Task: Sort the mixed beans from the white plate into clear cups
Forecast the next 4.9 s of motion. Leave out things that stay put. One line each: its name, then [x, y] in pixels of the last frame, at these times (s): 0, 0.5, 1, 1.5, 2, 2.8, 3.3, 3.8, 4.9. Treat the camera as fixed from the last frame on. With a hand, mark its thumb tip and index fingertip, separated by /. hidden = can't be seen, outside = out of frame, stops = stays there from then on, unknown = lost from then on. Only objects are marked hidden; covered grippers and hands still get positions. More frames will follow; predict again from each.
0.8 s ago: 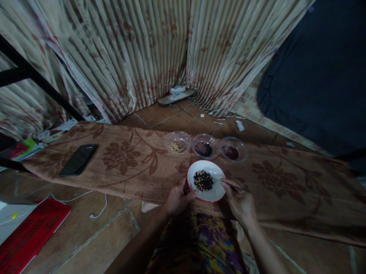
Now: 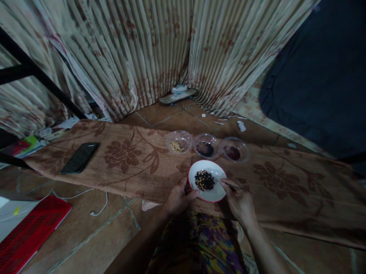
thin metal tweezers: [226, 184] [228, 182] [199, 141] [234, 174] [231, 186] [227, 186] stops
right hand: [223, 183]/[219, 182] [225, 182]/[222, 181] [199, 141]/[195, 142] [225, 171]/[223, 169] [230, 186]/[225, 183] [224, 185]/[219, 184] [225, 187]/[220, 186] stops

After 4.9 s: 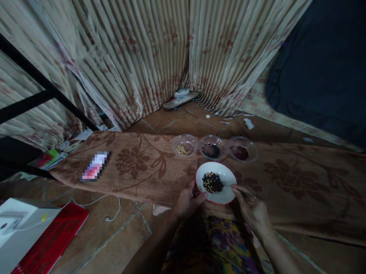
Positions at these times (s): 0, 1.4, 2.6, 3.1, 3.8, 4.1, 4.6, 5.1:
thin metal tweezers: [237, 190] [251, 169] [233, 183] [233, 185] [237, 188] [239, 189] [244, 173] [245, 176]
right hand: [234, 190]/[230, 189] [242, 166]/[238, 165] [229, 182]/[225, 181] [229, 184]/[225, 183] [234, 188]/[229, 186] [235, 188]/[230, 186] [235, 170]/[231, 169] [238, 173]/[235, 171]

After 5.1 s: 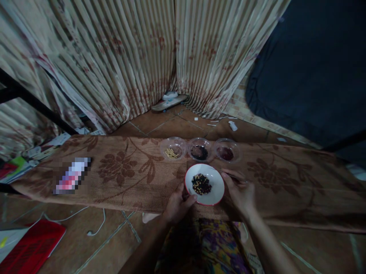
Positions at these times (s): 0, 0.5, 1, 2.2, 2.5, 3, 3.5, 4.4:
thin metal tweezers: [230, 177] [222, 185] [220, 185] [223, 186] [222, 187] [224, 188] [226, 191] [225, 191]
right hand: [224, 174]/[222, 173] [221, 186]/[218, 184] [217, 185]/[213, 184] [219, 186]/[215, 185] [218, 186]/[215, 186] [221, 188]/[218, 187] [224, 191]/[221, 190] [224, 191]/[221, 191]

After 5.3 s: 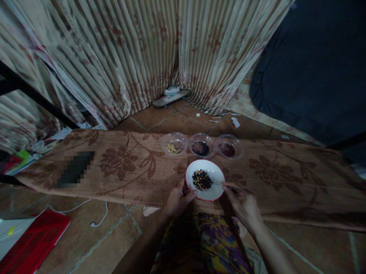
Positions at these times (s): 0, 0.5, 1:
thin metal tweezers: [226, 186] [227, 187] [253, 164]
right hand: [223, 186]/[221, 185] [224, 186]/[221, 187] [244, 162]/[240, 161]

